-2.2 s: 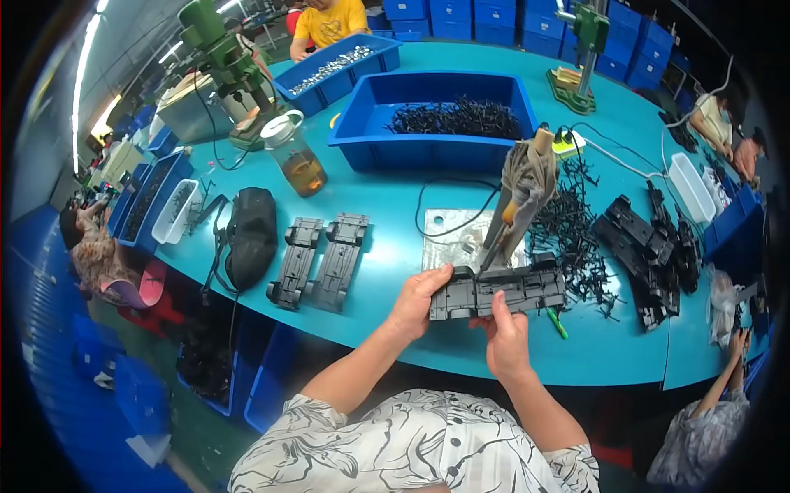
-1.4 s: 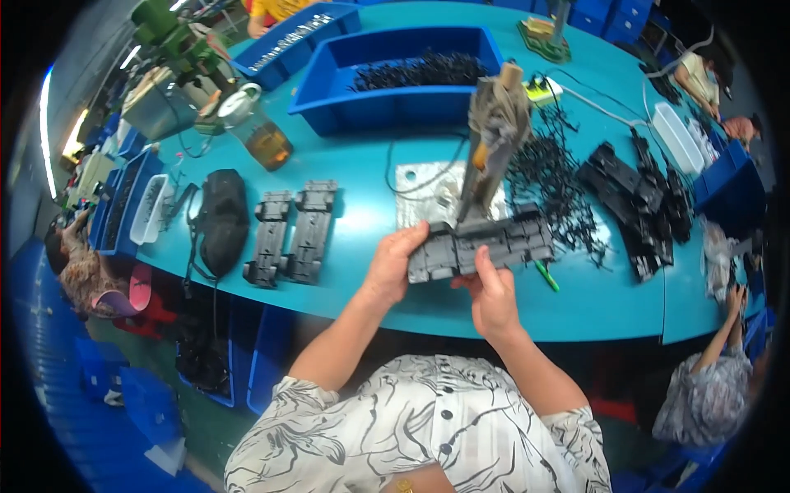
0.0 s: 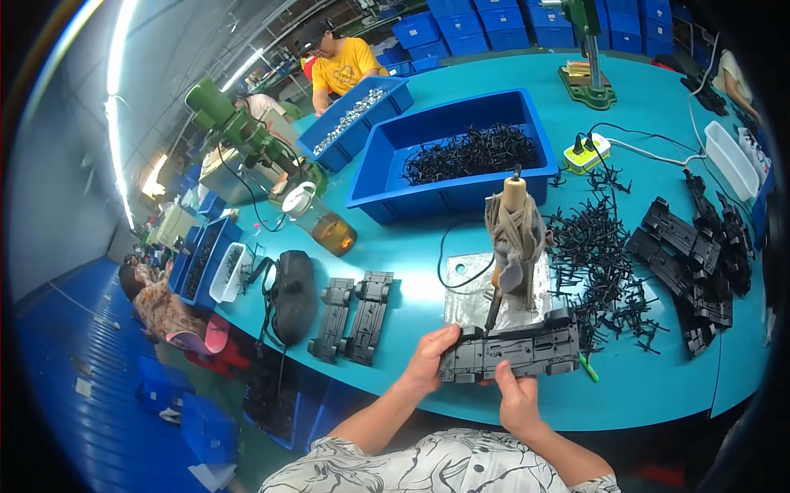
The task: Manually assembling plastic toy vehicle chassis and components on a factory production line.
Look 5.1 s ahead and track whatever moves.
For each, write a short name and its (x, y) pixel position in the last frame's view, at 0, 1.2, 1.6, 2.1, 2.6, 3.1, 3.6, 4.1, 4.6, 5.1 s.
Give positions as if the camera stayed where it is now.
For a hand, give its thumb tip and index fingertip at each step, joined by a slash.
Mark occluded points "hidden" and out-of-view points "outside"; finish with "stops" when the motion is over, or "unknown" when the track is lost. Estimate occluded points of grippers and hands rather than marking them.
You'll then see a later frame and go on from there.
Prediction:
black plastic toy car chassis: (510, 352) (515, 352) (511, 349) (511, 347) (511, 340) stops
left hand: (453, 326)/(473, 333) (459, 317)/(477, 326) (457, 314)/(477, 319) (458, 312)/(478, 319) (458, 312)/(475, 318) (456, 302)/(476, 308) (455, 301)/(474, 305) (455, 298)/(473, 305) (461, 302)/(482, 309) (464, 305)/(485, 312)
right hand: (500, 364)/(488, 357) (517, 355)/(491, 357) (514, 352)/(487, 355) (517, 349)/(489, 351) (516, 346)/(495, 354) (514, 338)/(489, 347) (513, 337)/(490, 343) (510, 334)/(488, 340) (515, 335)/(495, 343) (516, 339)/(496, 346)

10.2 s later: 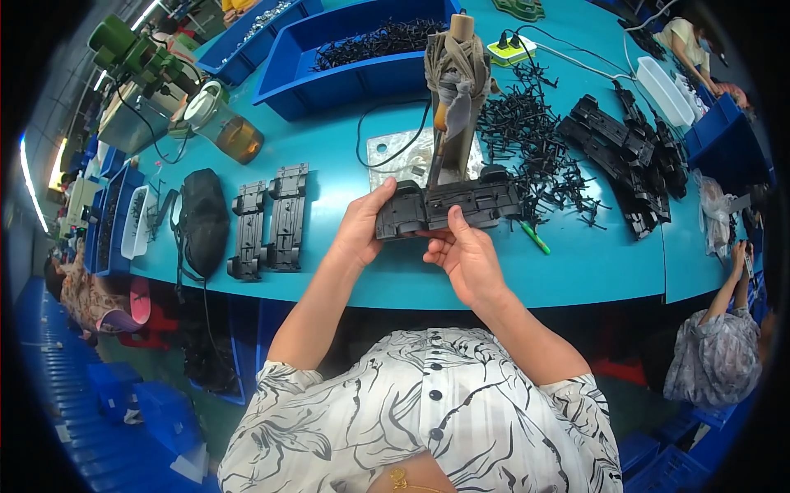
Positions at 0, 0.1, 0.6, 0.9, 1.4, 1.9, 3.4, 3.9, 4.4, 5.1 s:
black plastic toy car chassis: (447, 207) (448, 214) (498, 283) (486, 288) (475, 284) (469, 300) (478, 292) (469, 308) stops
left hand: (390, 176)/(405, 188) (392, 185)/(407, 198) (425, 241)/(442, 236) (452, 224)/(471, 225) (471, 233)/(481, 233) (471, 250)/(478, 252) (479, 253)/(489, 257) (472, 261)/(479, 260) (468, 257)/(472, 267) (466, 263)/(471, 268)
right hand: (460, 206)/(433, 218) (461, 214)/(435, 228) (490, 280)/(490, 257) (496, 294)/(494, 268) (528, 262)/(530, 238) (509, 261)/(511, 260) (508, 257)/(516, 260) (506, 266)/(509, 253) (503, 279)/(514, 267) (495, 277)/(504, 269)

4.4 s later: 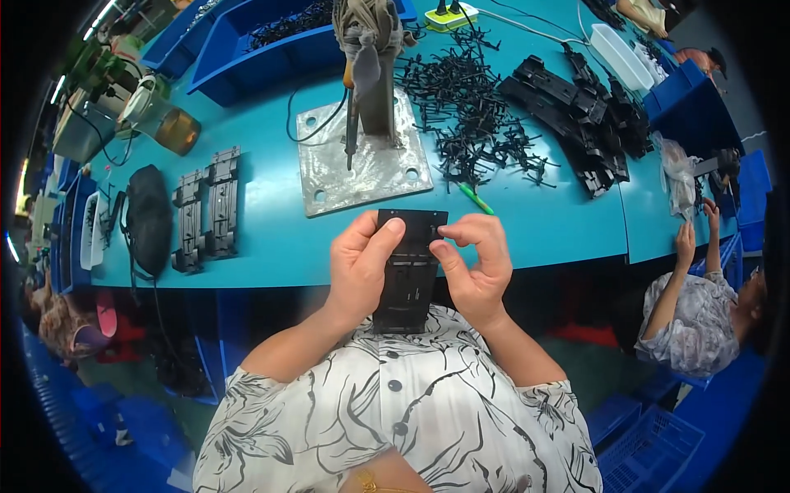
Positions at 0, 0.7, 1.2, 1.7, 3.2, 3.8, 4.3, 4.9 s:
black plastic toy car chassis: (406, 272) (403, 272) (406, 252) (433, 248) (393, 274) (394, 275) (391, 275) (374, 258)
left hand: (398, 222)/(403, 232) (396, 228)/(403, 233) (402, 214)/(405, 203) (414, 211)/(414, 190) (371, 199)/(378, 215) (369, 205)/(379, 218) (368, 227)/(377, 221) (351, 200)/(359, 197)
right hand: (439, 243)/(449, 229) (431, 242)/(438, 232) (422, 237)/(439, 205) (443, 230)/(438, 202) (417, 239)/(410, 226) (420, 244)/(412, 230) (419, 241)/(411, 228) (399, 211)/(394, 204)

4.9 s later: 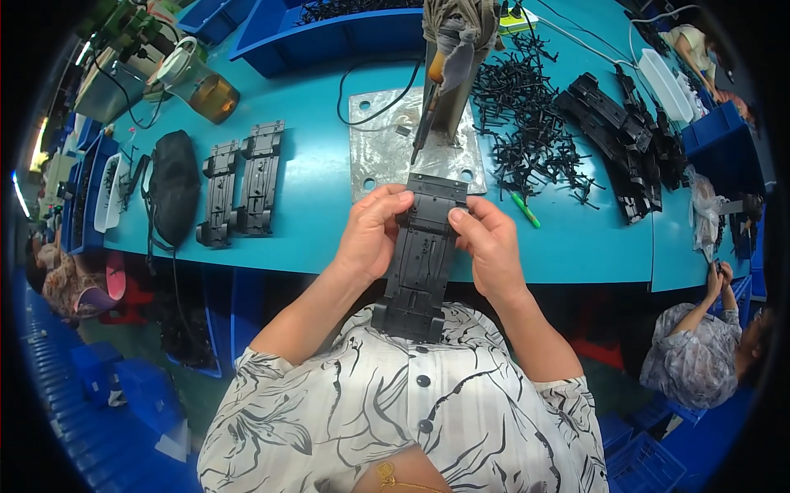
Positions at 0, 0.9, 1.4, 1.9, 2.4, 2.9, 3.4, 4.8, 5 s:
black plastic toy car chassis: (421, 256) (410, 241) (408, 241) (406, 242) (403, 242) (395, 237) (375, 230) (368, 228) (366, 228)
left hand: (405, 194)/(411, 191) (396, 169)/(402, 168) (394, 167)/(402, 169) (394, 164)/(403, 168) (397, 159)/(401, 169) (385, 167)/(391, 173) (365, 165)/(373, 172) (363, 155)/(380, 162) (364, 156)/(382, 162)
right hand: (455, 212)/(448, 204) (448, 189)/(439, 187) (448, 188)/(439, 188) (448, 188)/(439, 188) (449, 189)/(439, 194) (445, 191)/(433, 189) (418, 187)/(414, 181) (410, 185)/(414, 176) (408, 185)/(413, 176)

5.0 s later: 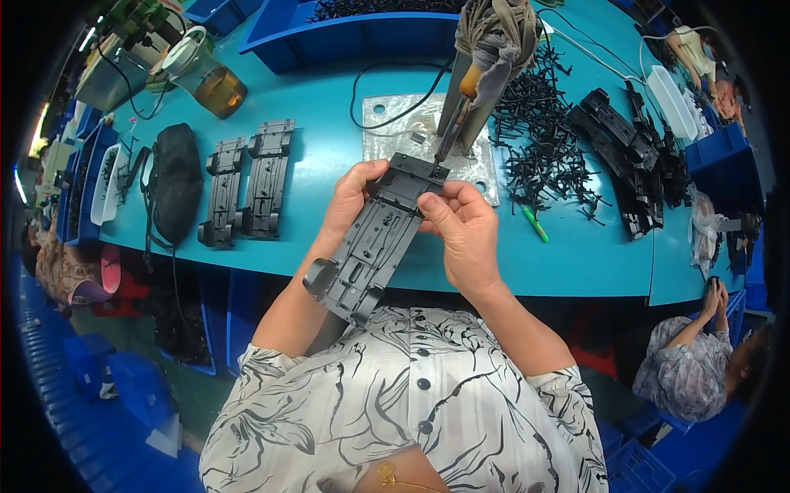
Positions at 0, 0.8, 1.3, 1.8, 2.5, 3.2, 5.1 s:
black plastic toy car chassis: (379, 237) (377, 237) (378, 237) (408, 256) (521, 260) (529, 249) (260, 195)
left hand: (378, 162)/(396, 169) (381, 160)/(403, 169) (379, 158)/(404, 170) (400, 185)/(410, 194) (493, 257)/(502, 219) (484, 270)/(519, 266) (221, 231)/(236, 200)
right hand: (427, 197)/(429, 186) (427, 194)/(428, 185) (425, 193)/(427, 186) (452, 211)/(445, 206) (548, 261)/(556, 221) (545, 287)/(549, 266) (594, 227)/(604, 215)

